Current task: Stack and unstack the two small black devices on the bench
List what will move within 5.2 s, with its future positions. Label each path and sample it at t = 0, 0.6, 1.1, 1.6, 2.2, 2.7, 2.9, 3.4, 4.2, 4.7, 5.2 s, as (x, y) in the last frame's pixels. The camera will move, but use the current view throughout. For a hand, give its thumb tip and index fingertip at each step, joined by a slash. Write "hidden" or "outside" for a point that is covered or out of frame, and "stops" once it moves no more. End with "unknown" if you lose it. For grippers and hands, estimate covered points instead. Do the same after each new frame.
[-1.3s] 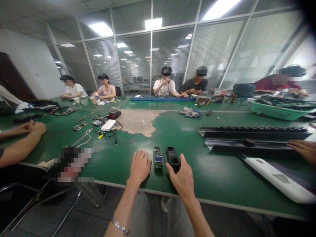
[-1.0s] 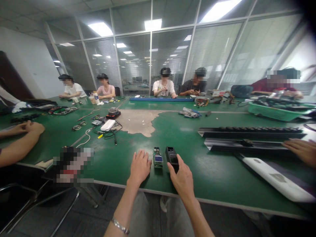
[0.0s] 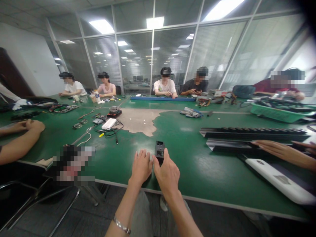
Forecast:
black plastic device casing: (159, 151) (159, 156) (163, 156) (163, 155) (163, 155) (162, 153) (165, 147) (179, 153) (178, 156) (177, 156) (173, 149)
right hand: (156, 157)/(166, 149) (156, 162)/(164, 153) (160, 162)/(169, 151) (160, 162)/(169, 152) (159, 162)/(169, 151) (160, 157)/(168, 149) (163, 151)/(171, 143) (178, 157)/(186, 150) (175, 161)/(186, 153) (175, 162)/(183, 153) (172, 156)/(181, 148)

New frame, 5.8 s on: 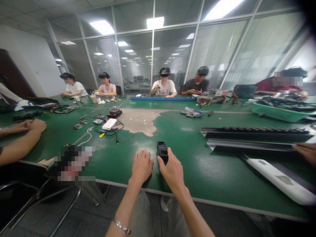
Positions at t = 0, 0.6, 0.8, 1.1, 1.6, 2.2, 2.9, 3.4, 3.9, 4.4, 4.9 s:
black plastic device casing: (162, 151) (162, 155) (161, 156) (161, 155) (162, 155) (163, 148) (176, 156) (177, 157) (176, 157) (176, 155) (163, 151)
right hand: (161, 156)/(169, 148) (160, 162)/(165, 151) (158, 161)/(164, 151) (156, 160)/(168, 150) (157, 161)/(167, 152) (160, 154)/(170, 145) (174, 161)/(183, 154) (173, 162)/(184, 154) (173, 163)/(182, 154) (174, 160)/(183, 153) (160, 157)/(169, 148)

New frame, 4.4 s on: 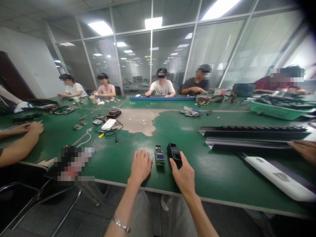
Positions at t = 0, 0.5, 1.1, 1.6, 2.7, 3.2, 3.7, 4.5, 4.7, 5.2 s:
black plastic device casing: (174, 154) (161, 150) (158, 154) (159, 154) (159, 154) (168, 143) (173, 156) stops
right hand: (172, 159)/(181, 152) (158, 156)/(167, 147) (156, 160)/(164, 151) (157, 159)/(162, 150) (156, 159)/(165, 152) (165, 149)/(174, 142) (171, 160)/(180, 152) (169, 161)/(181, 151) stops

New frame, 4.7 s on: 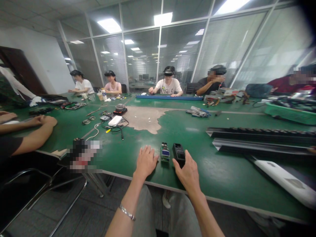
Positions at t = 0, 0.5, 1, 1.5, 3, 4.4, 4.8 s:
black plastic device casing: (179, 153) (179, 153) (180, 154) (169, 147) (166, 152) stops
right hand: (175, 159)/(186, 150) (176, 160)/(186, 150) (177, 159)/(186, 151) (166, 150)/(176, 144) (162, 157)/(169, 149) (162, 158)/(169, 152) (162, 158)/(168, 154)

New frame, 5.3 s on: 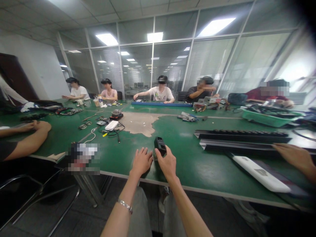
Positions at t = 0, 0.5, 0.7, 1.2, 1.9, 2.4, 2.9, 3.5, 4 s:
black plastic device casing: (160, 146) (174, 154) (173, 154) (172, 154) (171, 153) (171, 153) (168, 146) (158, 145) (157, 147)
left hand: (153, 157)/(153, 152) (156, 157)/(154, 153) (156, 158)/(154, 153) (157, 157)/(155, 152) (155, 155)/(154, 152) (149, 153)/(148, 149) stops
right hand: (158, 149)/(163, 145) (172, 156)/(177, 152) (171, 159)/(176, 153) (170, 159)/(175, 153) (168, 158)/(180, 150) (168, 157)/(178, 150) (167, 149)/(174, 146) (155, 147)/(164, 143) (155, 150)/(164, 146)

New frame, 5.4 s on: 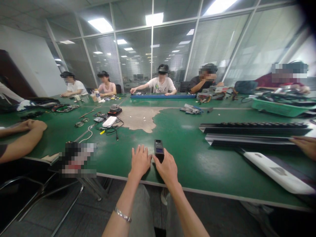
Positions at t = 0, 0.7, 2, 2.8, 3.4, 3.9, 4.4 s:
black plastic device casing: (159, 149) (159, 149) (177, 147) (175, 151) (175, 151) (174, 151) (160, 144)
right hand: (156, 155)/(163, 148) (155, 155)/(166, 146) (175, 151)/(181, 147) (170, 157)/(184, 149) (170, 157)/(184, 149) (171, 155)/(177, 150) (157, 147)/(163, 142)

